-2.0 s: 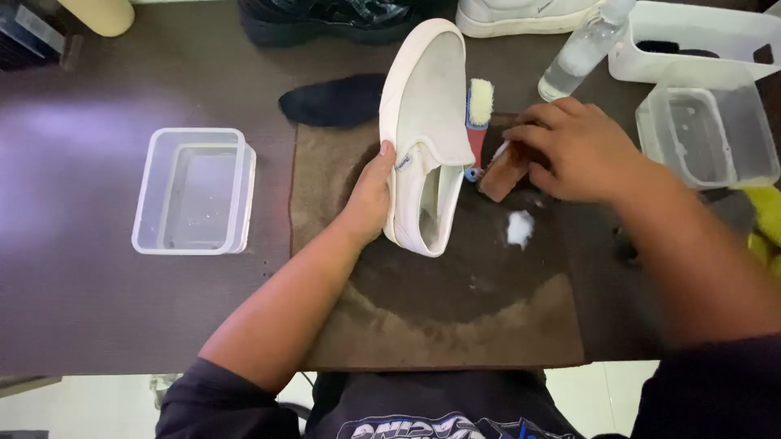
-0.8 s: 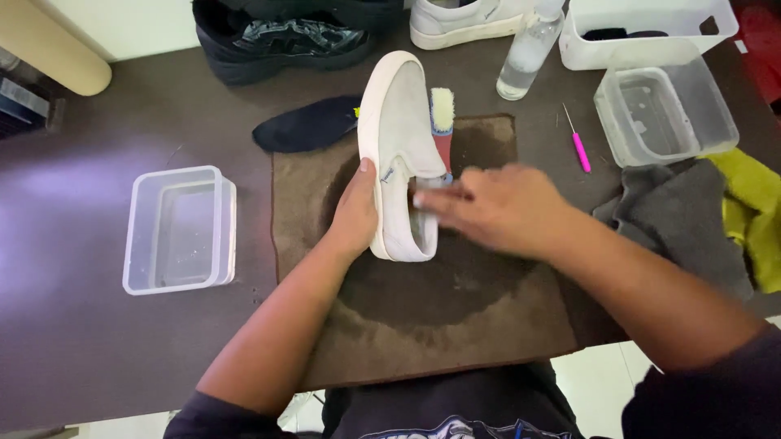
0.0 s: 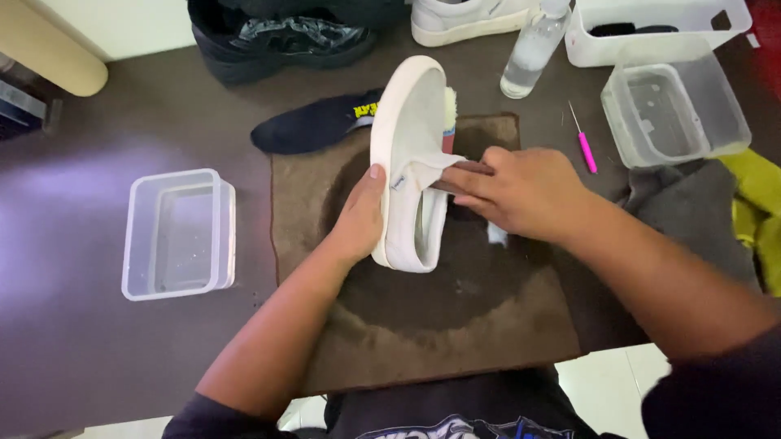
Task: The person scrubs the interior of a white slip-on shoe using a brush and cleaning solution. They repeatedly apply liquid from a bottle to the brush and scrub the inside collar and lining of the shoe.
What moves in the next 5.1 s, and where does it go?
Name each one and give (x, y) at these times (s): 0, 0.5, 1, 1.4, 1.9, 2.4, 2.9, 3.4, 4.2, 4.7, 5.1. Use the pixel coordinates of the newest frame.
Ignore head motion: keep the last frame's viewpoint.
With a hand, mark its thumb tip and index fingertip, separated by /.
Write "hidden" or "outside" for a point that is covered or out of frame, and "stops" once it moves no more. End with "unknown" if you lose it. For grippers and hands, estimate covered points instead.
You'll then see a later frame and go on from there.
white slip-on shoe: (412, 162) (417, 170) (412, 167) (417, 171) (414, 172) (422, 173) (414, 171) (413, 169) (427, 176) (417, 170) (427, 174)
brown wooden scrub brush: (461, 177) (447, 245) (457, 195) (444, 248) (460, 190) (446, 228) (444, 209) (461, 186) (442, 246) (434, 243) (440, 250)
left hand: (386, 164)/(414, 161) (382, 169)/(409, 169) (387, 164)/(422, 169) (385, 165)/(412, 166) (391, 167)/(425, 173) (385, 171)/(408, 174) (385, 168)/(417, 167) (382, 166)/(412, 161) (395, 176)/(426, 183) (384, 162)/(421, 174) (392, 172)/(420, 172)
right hand: (460, 201)/(438, 169) (451, 275)/(422, 249) (449, 225)/(433, 191) (444, 277)/(415, 256) (461, 219)/(436, 188) (456, 257)/(431, 239) (449, 252)/(432, 231) (461, 214)/(434, 184) (450, 273)/(419, 254) (444, 270)/(425, 256) (453, 268)/(423, 254)

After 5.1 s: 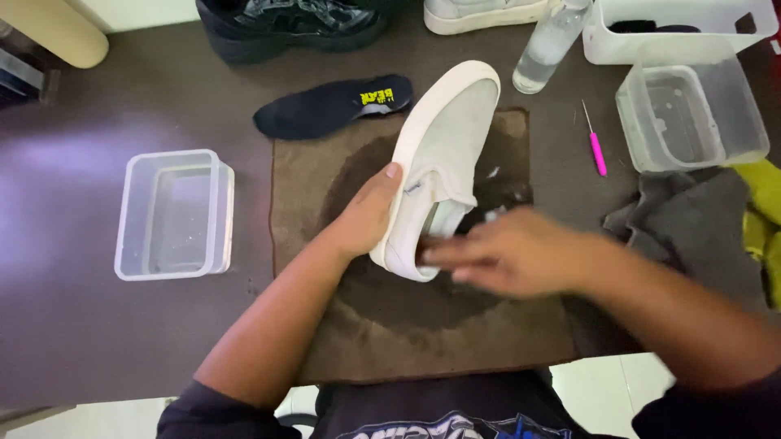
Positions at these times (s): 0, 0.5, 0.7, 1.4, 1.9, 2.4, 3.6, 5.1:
white slip-on shoe: (434, 171) (433, 172) (426, 168) (436, 174) (430, 169) (428, 169) (426, 171) (381, 149)
brown wooden scrub brush: (444, 250) (451, 255) (463, 204) (449, 249) (442, 233) (468, 205) (468, 208) (486, 177)
left hand: (398, 167)/(427, 168) (395, 162)/(420, 159) (397, 169)/(424, 166) (410, 172)/(436, 175) (392, 163)/(425, 168) (394, 160)/(427, 163) (396, 164)/(426, 168) (347, 153)/(375, 145)
right hand: (456, 269)/(426, 253) (464, 286)/(430, 272) (476, 236)/(449, 212) (473, 275)/(441, 261) (456, 260)/(423, 247) (476, 218)/(452, 205) (477, 238)/(450, 210) (537, 173)/(530, 138)

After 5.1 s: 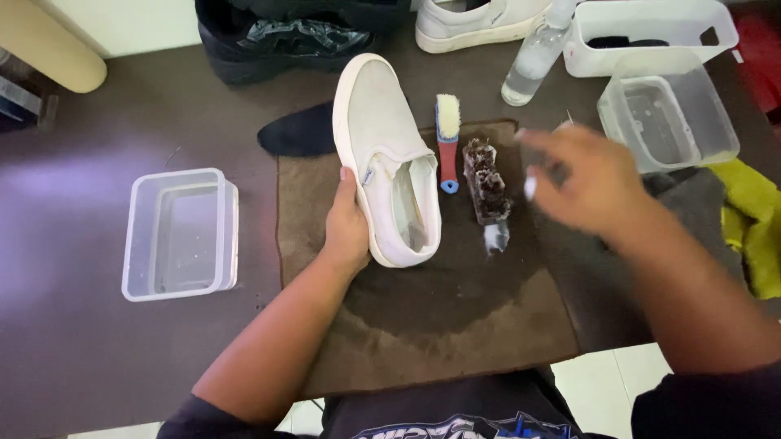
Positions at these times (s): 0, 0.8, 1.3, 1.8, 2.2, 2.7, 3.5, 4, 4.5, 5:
white slip-on shoe: (383, 159) (400, 170) (398, 170) (395, 180) (395, 182) stops
brown wooden scrub brush: (486, 180) (486, 180) (486, 180) (486, 180) (486, 180) (486, 180) (486, 180) (486, 180) (483, 176) (673, 128)
clear bottle of cleaning solution: (535, 59) (533, 55) (552, 142) (557, 174) (551, 148) (545, 128) (545, 72) (550, 79) stops
left hand: (352, 164)/(376, 155) (362, 177)/(398, 168) (363, 171)/(396, 155) (361, 181)/(381, 155) (362, 183)/(385, 159) (359, 182)/(381, 157) (359, 181)/(387, 163) (360, 180)/(390, 163) (371, 177)/(382, 152) (365, 184)/(384, 167)
right hand: (533, 176)/(525, 144) (517, 59)/(548, 40) (537, 174)/(557, 104) (563, 200)/(556, 144) (547, 174)/(545, 115) (551, 155)/(543, 99) (526, 77)/(562, 57) (534, 97)/(561, 88) (470, 219)/(515, 199) (664, 155)/(704, 134)

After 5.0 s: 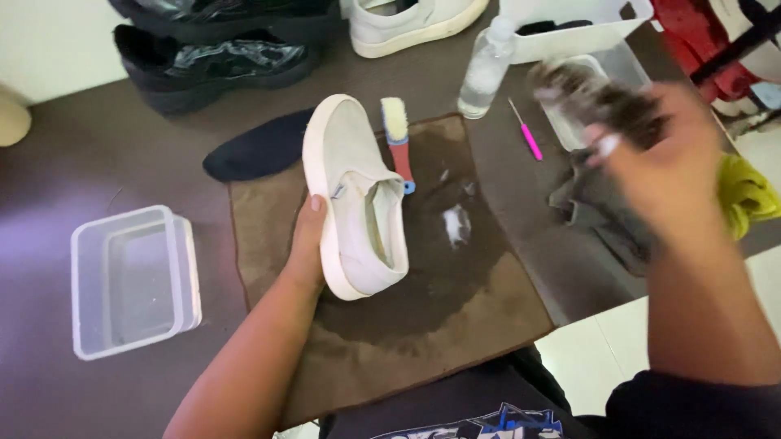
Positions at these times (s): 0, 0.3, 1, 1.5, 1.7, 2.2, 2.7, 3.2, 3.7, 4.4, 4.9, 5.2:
brown wooden scrub brush: (598, 102) (641, 75) (616, 84) (659, 66) (678, 44) (633, 77) (645, 75) (581, 119) (403, 196) (405, 191) (398, 247) (393, 250)
left hand: (317, 197)/(337, 178) (316, 202)/(346, 175) (317, 202)/(342, 178) (318, 200)/(347, 175) (316, 198)/(342, 176) (317, 201)/(345, 178) (316, 199)/(341, 181) (316, 190)/(341, 177) (339, 196)/(340, 167) (346, 193)/(338, 170) (318, 194)/(324, 179) (330, 188)/(339, 178)
right hand: (594, 129)/(625, 105) (669, 108)/(656, 50) (635, 108)/(598, 68) (659, 98)/(676, 52) (689, 81)/(707, 30) (662, 118)/(642, 67) (677, 118)/(656, 67) (649, 141)/(636, 122) (409, 219)/(392, 199) (401, 219)/(382, 192) (416, 281)/(386, 261) (408, 284)/(376, 261)

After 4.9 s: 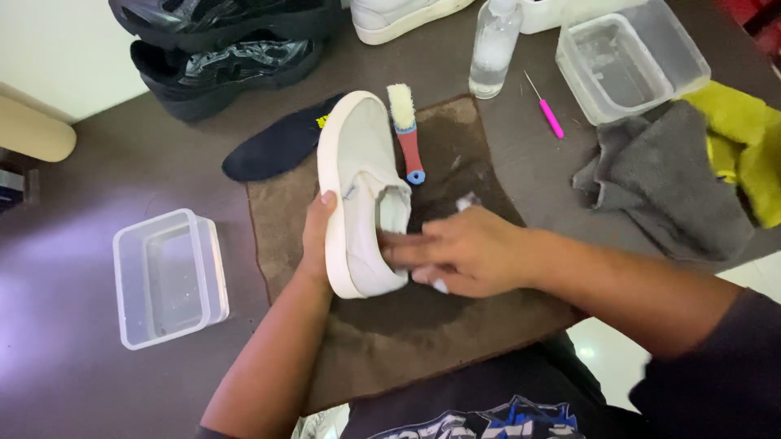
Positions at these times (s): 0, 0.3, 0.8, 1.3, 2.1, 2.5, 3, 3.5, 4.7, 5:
white slip-on shoe: (361, 194) (359, 194) (376, 196) (373, 203) (379, 203) (372, 196) (371, 200) (370, 204) (374, 200) (362, 197)
brown wooden scrub brush: (400, 245) (395, 248) (420, 192) (414, 218) (417, 208) (428, 210) (418, 202) (412, 215) (417, 206) (396, 230)
left hand: (327, 193)/(336, 177) (341, 186)/(352, 174) (344, 195)/(349, 183) (353, 196)/(357, 178) (356, 199)/(360, 182) (354, 196)/(356, 174) (345, 207)/(350, 188) (344, 210)/(354, 189) (356, 209)/(363, 193) (325, 208)/(346, 189)
right hand: (421, 278)/(389, 259) (412, 281)/(378, 260) (423, 223)/(397, 195) (419, 268)/(403, 228) (425, 235)/(425, 224) (427, 254)/(414, 213) (414, 225)/(408, 196) (412, 238)/(414, 212) (417, 221)/(417, 198) (421, 257)/(391, 224)

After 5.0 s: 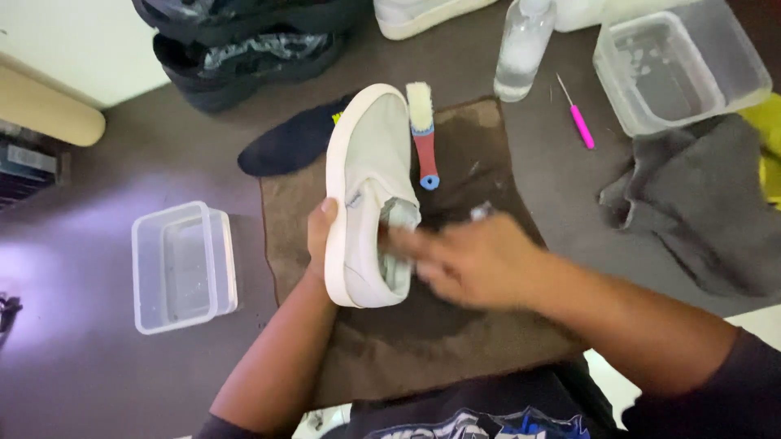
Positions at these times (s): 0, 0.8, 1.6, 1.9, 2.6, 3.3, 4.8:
white slip-on shoe: (370, 195) (377, 203) (374, 215) (375, 215) (369, 211) (366, 209) (370, 219)
brown wooden scrub brush: (395, 239) (395, 260) (401, 245) (400, 249) (404, 241) (390, 295) (405, 275)
left hand: (330, 206)/(355, 186) (334, 208)/(367, 191) (344, 207)/(385, 195) (343, 208)/(383, 195) (347, 204)/(381, 198) (340, 203)/(383, 193) (350, 217)/(388, 204)
right hand: (419, 270)/(392, 231) (425, 302)/(400, 274) (430, 274)/(394, 237) (430, 282)/(397, 244) (433, 268)/(401, 231) (421, 331)/(380, 297) (415, 303)/(396, 292)

